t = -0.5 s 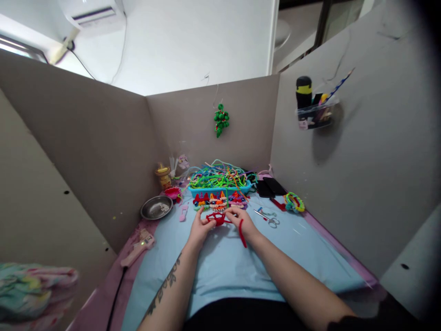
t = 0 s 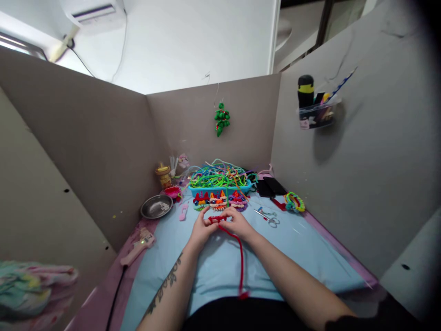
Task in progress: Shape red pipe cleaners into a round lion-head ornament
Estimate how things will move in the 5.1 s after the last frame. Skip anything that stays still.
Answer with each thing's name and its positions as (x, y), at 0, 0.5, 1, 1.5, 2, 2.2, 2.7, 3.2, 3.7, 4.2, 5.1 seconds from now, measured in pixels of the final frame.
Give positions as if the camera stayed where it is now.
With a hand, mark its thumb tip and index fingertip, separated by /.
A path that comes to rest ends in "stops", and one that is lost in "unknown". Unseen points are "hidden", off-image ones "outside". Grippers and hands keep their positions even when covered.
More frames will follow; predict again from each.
red pipe cleaner ornament: (218, 221) (218, 218) (218, 218) (220, 219) (223, 217) (221, 211) (219, 217) (216, 216) (218, 215) (217, 216) (219, 220)
left hand: (219, 223)/(209, 207) (219, 223)/(210, 209) (219, 223)/(212, 210) (217, 221)/(211, 210) (216, 219)/(212, 212) (213, 216)/(208, 208) (212, 216)/(210, 210) (212, 216)/(209, 211) (213, 216)/(210, 212) (211, 215)/(209, 210) (218, 222)/(220, 218)
right hand: (220, 222)/(219, 218) (219, 222)/(219, 219) (220, 222)/(222, 222) (219, 222)/(221, 225) (224, 213)/(223, 215) (225, 210)/(224, 209) (224, 210)/(224, 216) (221, 216)/(220, 217) (222, 214)/(223, 213) (219, 219)/(219, 215) (223, 217)/(223, 219)

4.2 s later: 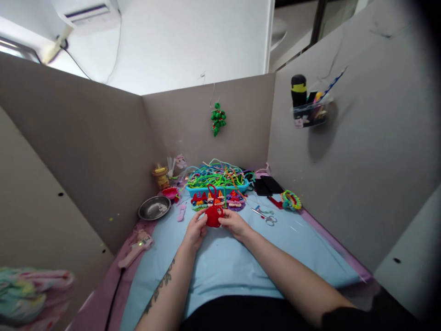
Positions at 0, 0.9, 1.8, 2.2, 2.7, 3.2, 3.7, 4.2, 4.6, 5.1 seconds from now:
red pipe cleaner ornament: (214, 216) (217, 220) (215, 223) (219, 226) (220, 242) (222, 240) (224, 237) (224, 238) (224, 236) (222, 231)
left hand: (208, 215)/(207, 210) (216, 222)/(218, 218) (215, 219)/(214, 226) (216, 222)/(214, 228) (213, 234)/(213, 234) (218, 235)/(216, 236) (222, 234)/(223, 237) (221, 233)/(223, 236) (221, 233)/(221, 238) (218, 229)/(221, 230)
right hand: (217, 220)/(217, 215) (221, 217)/(221, 219) (222, 222)/(211, 219) (227, 212)/(220, 210) (222, 221)/(216, 218) (223, 219)/(225, 218) (227, 214)/(227, 216) (218, 225)/(215, 234) (218, 227)/(214, 226) (219, 224)/(214, 217)

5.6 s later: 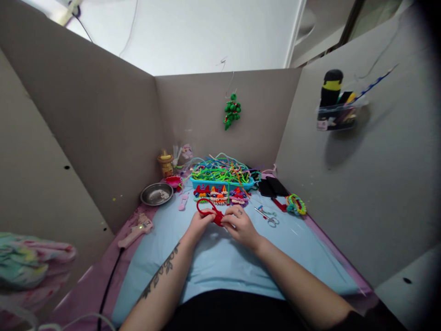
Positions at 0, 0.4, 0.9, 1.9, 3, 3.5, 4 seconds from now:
red pipe cleaner ornament: (218, 218) (212, 209) (215, 211) stops
left hand: (215, 216)/(218, 215) (206, 208)/(209, 207) (212, 211)/(215, 213) (214, 210)/(214, 214) (222, 218)/(220, 220) (217, 214)/(216, 217) (216, 215)/(216, 218)
right hand: (224, 223)/(220, 223) (246, 228)/(247, 232) (231, 217)/(230, 211) (230, 222)/(218, 215) (226, 218)/(223, 220) (226, 221)/(224, 215) (237, 226)/(228, 224)

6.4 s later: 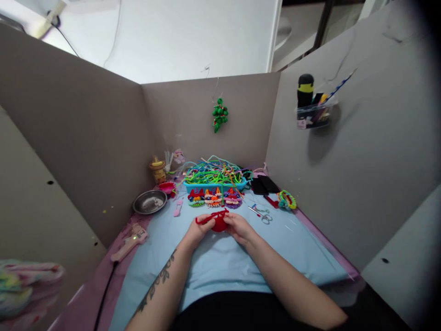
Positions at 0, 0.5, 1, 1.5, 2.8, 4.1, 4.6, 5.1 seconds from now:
red pipe cleaner ornament: (219, 221) (220, 222) (220, 223) (221, 224) (217, 220) (200, 205) (212, 212) (212, 215)
left hand: (216, 221)/(217, 220) (217, 222)/(214, 219) (219, 223)/(216, 222) (219, 225)/(216, 223) (213, 219)/(210, 215) (196, 207)/(199, 206) (211, 217)/(212, 214) (212, 219)/(215, 216)
right hand: (221, 219)/(220, 219) (221, 220)/(220, 219) (223, 222)/(223, 220) (223, 220)/(220, 218) (222, 216)/(217, 217) (220, 216)/(216, 219) (216, 209)/(214, 200) (214, 213)/(214, 207)

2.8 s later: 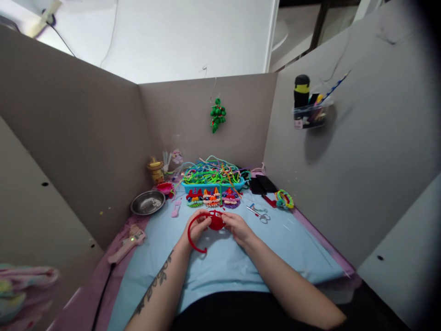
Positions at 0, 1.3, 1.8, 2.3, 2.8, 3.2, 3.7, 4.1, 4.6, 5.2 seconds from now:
red pipe cleaner ornament: (216, 221) (199, 205) (211, 212) (211, 216) (210, 208) (206, 215) (201, 217) (210, 221) stops
left hand: (212, 219)/(209, 215) (195, 208)/(198, 206) (210, 218)/(211, 214) (211, 219)/(214, 216) (212, 217)/(207, 206) (215, 223)/(205, 202) (210, 222)/(207, 207) (214, 230)/(215, 212) (212, 227)/(212, 209) (209, 225)/(209, 208)
right hand: (221, 216)/(216, 217) (219, 216)/(215, 220) (215, 209)/(213, 201) (213, 213)/(213, 207) (217, 207)/(218, 203) (210, 224)/(209, 219) (205, 231)/(197, 227) (228, 191)/(226, 193) (231, 191)/(229, 191) (223, 212)/(226, 214)

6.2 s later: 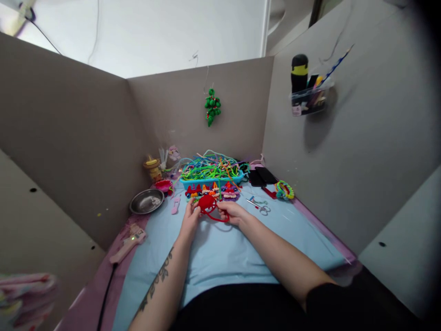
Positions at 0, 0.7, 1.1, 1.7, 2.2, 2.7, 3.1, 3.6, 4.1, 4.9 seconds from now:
red pipe cleaner ornament: (207, 204) (207, 202) (203, 205) (201, 205) (200, 203) (193, 205) (198, 205) stops
left hand: (201, 207)/(195, 197) (206, 209)/(205, 204) (203, 207)/(202, 206) (200, 205)/(199, 203) (203, 207)/(201, 205) (193, 204)/(192, 205) (200, 206)/(198, 204) (200, 206)/(201, 202) stops
right hand: (214, 204)/(220, 207) (214, 210)/(218, 212) (213, 206)/(216, 206) (214, 201)/(213, 204) (206, 216)/(200, 215) (200, 244)/(192, 244) (211, 206)/(208, 204) (208, 212)/(205, 213) (210, 209)/(209, 209) (208, 208)/(209, 207)

